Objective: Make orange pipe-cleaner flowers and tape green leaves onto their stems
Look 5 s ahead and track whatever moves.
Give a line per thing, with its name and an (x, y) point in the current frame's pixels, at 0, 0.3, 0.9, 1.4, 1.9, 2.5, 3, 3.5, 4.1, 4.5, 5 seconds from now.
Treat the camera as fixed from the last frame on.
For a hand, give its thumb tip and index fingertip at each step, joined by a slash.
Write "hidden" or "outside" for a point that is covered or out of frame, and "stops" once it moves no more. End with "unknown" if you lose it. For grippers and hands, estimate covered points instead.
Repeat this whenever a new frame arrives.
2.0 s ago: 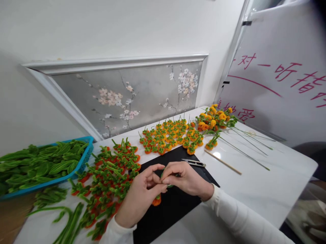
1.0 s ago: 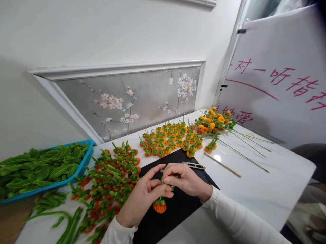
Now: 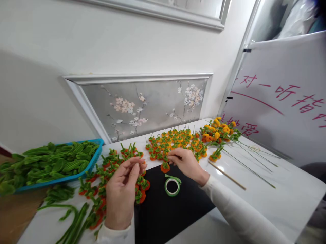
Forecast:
orange pipe-cleaner flower: (165, 167) (159, 163) stops
orange pipe-cleaner flower: hidden hidden hidden hidden (137, 197) (137, 197) (134, 197) (156, 203) (171, 182) (164, 185) (162, 184)
left hand: (140, 164)/(140, 159) (130, 165)/(129, 160) (163, 175)/(165, 172) (172, 197)/(179, 192) (167, 188)/(176, 176) (163, 198)/(167, 190) (139, 204)/(128, 197) (154, 195)/(156, 193) (174, 185)/(174, 175) (166, 186)/(167, 178) (163, 186)/(163, 180)
right hand: (169, 157)/(167, 161) (158, 155)/(156, 157) (174, 165)/(171, 167) (180, 180)/(182, 185) (189, 199)/(174, 209) (171, 211)/(174, 210) (174, 193)/(178, 198) (171, 193)/(166, 184) (176, 174)/(175, 177) (174, 179)/(171, 173) (172, 189)/(172, 194)

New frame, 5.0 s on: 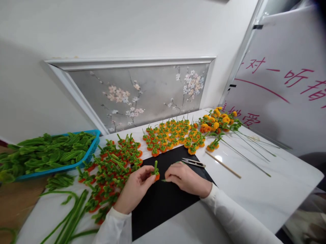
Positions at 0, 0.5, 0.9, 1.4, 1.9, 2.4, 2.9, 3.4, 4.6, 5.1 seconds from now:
orange pipe-cleaner flower: (156, 174) (162, 179) (163, 179) (162, 182) (161, 177) (163, 180) (162, 183) (160, 183) (163, 179) (163, 178)
left hand: (157, 176)/(157, 170) (162, 179)/(165, 175) (162, 178)/(165, 176) (163, 179)/(164, 175) (165, 181)/(165, 172) (162, 173)/(165, 172) (164, 175)/(165, 178) (160, 169)/(167, 176) (165, 175)/(163, 172) (162, 173)/(164, 170)
right hand: (166, 178)/(166, 183) (165, 175)/(164, 178) (165, 176)/(166, 180) (164, 177)/(161, 178) (166, 175)/(165, 177) (168, 174)/(167, 178) (167, 176)/(164, 179) (167, 179)/(166, 184) (168, 174)/(167, 178) (169, 176)/(169, 180)

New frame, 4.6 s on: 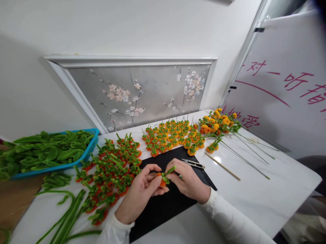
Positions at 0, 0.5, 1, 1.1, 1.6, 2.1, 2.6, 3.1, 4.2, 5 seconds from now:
orange pipe-cleaner flower: (162, 180) (163, 179) (162, 183) (163, 183) (162, 189) (164, 189) (162, 189) (160, 195) (162, 192) (158, 196)
left hand: (164, 176)/(163, 172) (162, 174)/(164, 170) (163, 176)/(165, 177) (163, 176)/(166, 178) (168, 186)/(164, 190) (165, 180)/(166, 178) (167, 180)/(166, 183) (165, 184)/(166, 191) (163, 181)/(164, 187) (163, 189)/(157, 198)
right hand: (167, 175)/(167, 179) (168, 177)/(168, 181) (167, 176)/(167, 180) (167, 176)/(168, 181) (165, 179)/(164, 183) (167, 180)/(171, 184) (167, 178)/(166, 183) (166, 181)/(164, 187) (167, 178)/(167, 183) (165, 182)/(162, 184)

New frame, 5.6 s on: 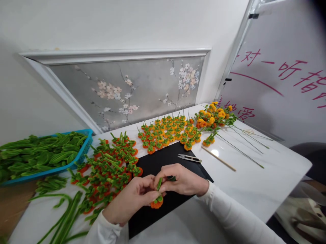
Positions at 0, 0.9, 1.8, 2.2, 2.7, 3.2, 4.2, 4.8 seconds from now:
orange pipe-cleaner flower: (156, 201) (156, 184) (151, 185) (153, 201) (153, 200) (154, 202) stops
left hand: (162, 193)/(160, 200) (164, 189)/(159, 175) (158, 183)/(160, 178) (161, 189)/(158, 177) (158, 191)/(160, 177) (158, 192)/(161, 172) (160, 194)/(161, 168) (161, 191)/(159, 165)
right hand: (158, 192)/(157, 190) (161, 176)/(162, 179) (158, 181)/(161, 183) (158, 185)/(158, 189) (157, 186)/(161, 189) (157, 187)/(157, 192) (158, 187)/(159, 191) (157, 187)/(160, 190)

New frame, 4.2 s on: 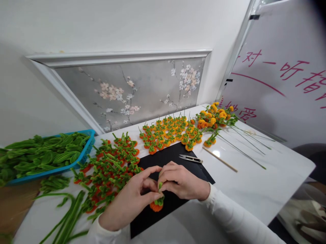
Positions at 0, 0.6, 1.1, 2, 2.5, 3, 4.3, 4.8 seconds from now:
orange pipe-cleaner flower: (156, 204) (157, 202) (155, 197) (151, 173) (150, 170) (149, 169) (148, 177) (149, 179)
green floral tape roll: hidden hidden (171, 177) (164, 168) (164, 168) (163, 166) stops
left hand: (162, 193)/(162, 168) (162, 191)/(161, 165) (162, 184)/(160, 162) (159, 163)/(159, 154) (157, 160)/(155, 163) (155, 157)/(154, 163) (154, 163)/(154, 155) (157, 165)/(157, 155)
right hand: (159, 187)/(160, 191) (159, 187)/(162, 189) (157, 180)/(160, 182) (156, 159)/(157, 162) (156, 156)/(157, 159) (157, 154)/(153, 152) (156, 158)/(156, 161) (156, 159)/(156, 163)

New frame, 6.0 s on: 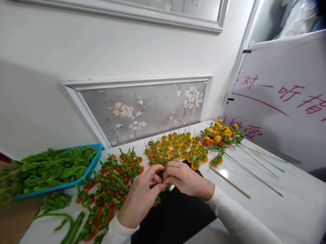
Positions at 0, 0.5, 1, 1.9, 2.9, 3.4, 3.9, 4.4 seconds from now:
metal thread snips: hidden hidden hidden hidden (195, 177) (178, 204) (174, 200) (172, 199)
left hand: (164, 184)/(167, 169) (166, 184)/(167, 170) (163, 182)/(166, 169) (166, 184)/(166, 174) (165, 177)/(163, 171) stops
right hand: (164, 179)/(166, 183) (165, 178)/(165, 183) (167, 178)/(166, 182) (167, 178)/(166, 185) (199, 178)/(198, 178) (177, 188)/(171, 204) (174, 183)/(166, 194) (172, 185)/(166, 197)

